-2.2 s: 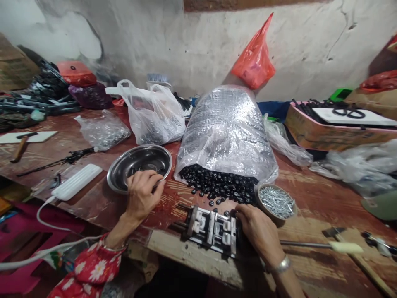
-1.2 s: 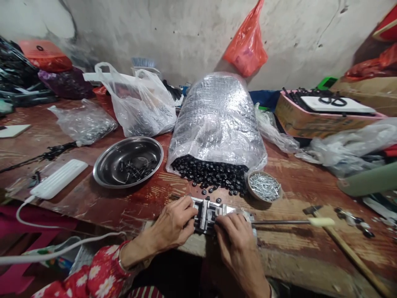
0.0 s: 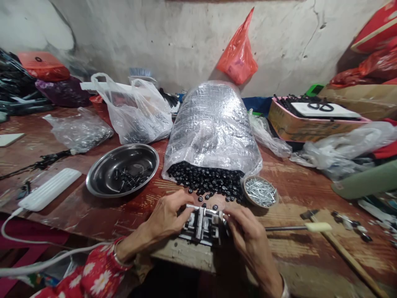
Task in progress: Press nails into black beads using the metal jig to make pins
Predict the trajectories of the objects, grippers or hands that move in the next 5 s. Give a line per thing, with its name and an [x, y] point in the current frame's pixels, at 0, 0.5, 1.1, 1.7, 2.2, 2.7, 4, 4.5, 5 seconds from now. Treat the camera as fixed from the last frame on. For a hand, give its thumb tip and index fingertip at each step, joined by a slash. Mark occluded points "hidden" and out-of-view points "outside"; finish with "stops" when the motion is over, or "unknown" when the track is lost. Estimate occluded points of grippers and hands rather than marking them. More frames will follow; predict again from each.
left hand: [191, 206]/[196, 205] [199, 197]/[202, 198] [187, 213]/[193, 212] [188, 213]/[192, 212] [188, 213]/[193, 212] [188, 213]/[194, 210] [184, 209]/[188, 209] [181, 209]/[184, 209] [180, 208]/[183, 209]
right hand: [226, 216]/[220, 212] [220, 204]/[214, 207] [218, 217]/[216, 221] [214, 219]/[213, 221] [215, 217]/[211, 215] [212, 217]/[212, 221] [228, 213]/[225, 208] [257, 191]/[254, 194] [257, 191]/[255, 192]

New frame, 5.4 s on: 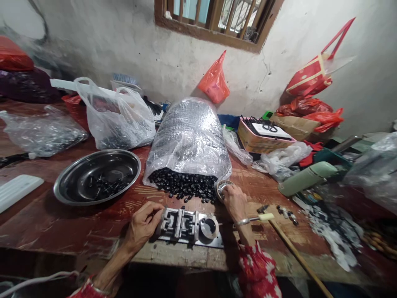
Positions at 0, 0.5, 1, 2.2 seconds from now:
left hand: [161, 210]/[164, 211] [158, 214]/[162, 213] [175, 219]/[179, 220] [169, 228]/[178, 226]
right hand: [226, 190]/[224, 193] [226, 192]/[225, 196] [187, 215]/[184, 221] [212, 215]/[211, 213]

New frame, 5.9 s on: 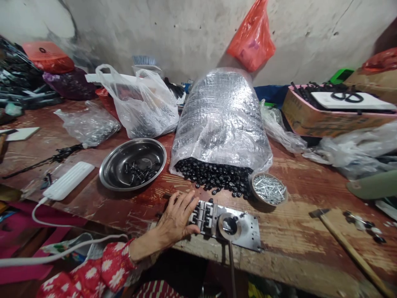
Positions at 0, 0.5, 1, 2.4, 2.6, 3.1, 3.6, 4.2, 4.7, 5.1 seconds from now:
metal jig lever with cream handle: hidden hidden [295, 261] [298, 226] stops
left hand: [200, 234]/[198, 199] [193, 222]/[201, 210] [199, 220]/[203, 218] [194, 185]/[196, 184] [190, 189]/[192, 187] [192, 219]/[197, 221] [193, 219]/[198, 219] [195, 215]/[199, 211] [206, 190]/[203, 190] [202, 189]/[201, 191]

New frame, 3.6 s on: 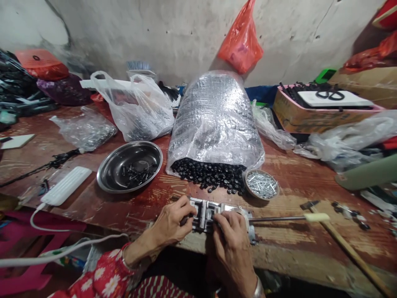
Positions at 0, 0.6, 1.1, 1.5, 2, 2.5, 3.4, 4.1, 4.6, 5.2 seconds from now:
left hand: [189, 217]/[194, 216] [191, 213]/[196, 209] [202, 188]/[199, 189] [199, 188]/[197, 190] [198, 192]/[199, 191] [198, 206]/[197, 205] [194, 204]/[197, 204] stops
right hand: [218, 226]/[213, 218] [218, 222]/[214, 221] [213, 190]/[209, 190] [213, 189]/[211, 190] [211, 189]/[209, 190] [223, 200]/[223, 205] [214, 208]/[214, 211] [240, 198]/[235, 199] [263, 177]/[260, 179] [263, 184]/[261, 187]

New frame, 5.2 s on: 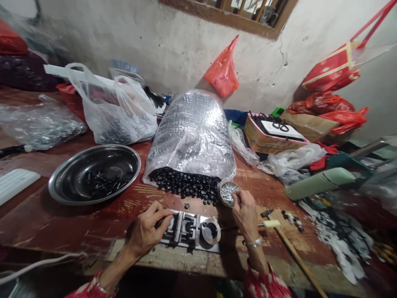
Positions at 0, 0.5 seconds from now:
right hand: [234, 194]/[232, 197] [193, 218]/[188, 222]

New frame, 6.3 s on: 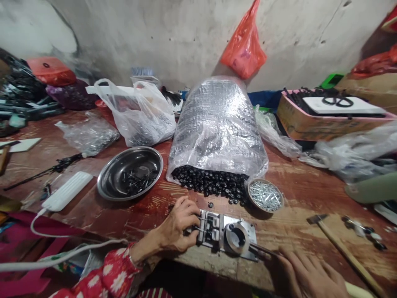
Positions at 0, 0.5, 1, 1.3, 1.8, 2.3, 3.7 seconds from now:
metal jig lever with cream handle: [287, 263] [294, 234] stops
bunch of black-headed pins: [197, 226] [141, 182] hidden hidden hidden hidden hidden
left hand: [197, 231]/[199, 229] [145, 179]/[145, 177] [191, 188]/[194, 185] [187, 194]/[190, 190] [190, 224]/[195, 223] [190, 225]/[191, 225] [198, 203]/[198, 204]
right hand: [284, 264]/[276, 254] [241, 222]/[237, 217] [212, 200]/[211, 205] [218, 203]/[219, 204] [216, 237]/[214, 235] [216, 234]/[213, 232] [209, 196]/[207, 197]

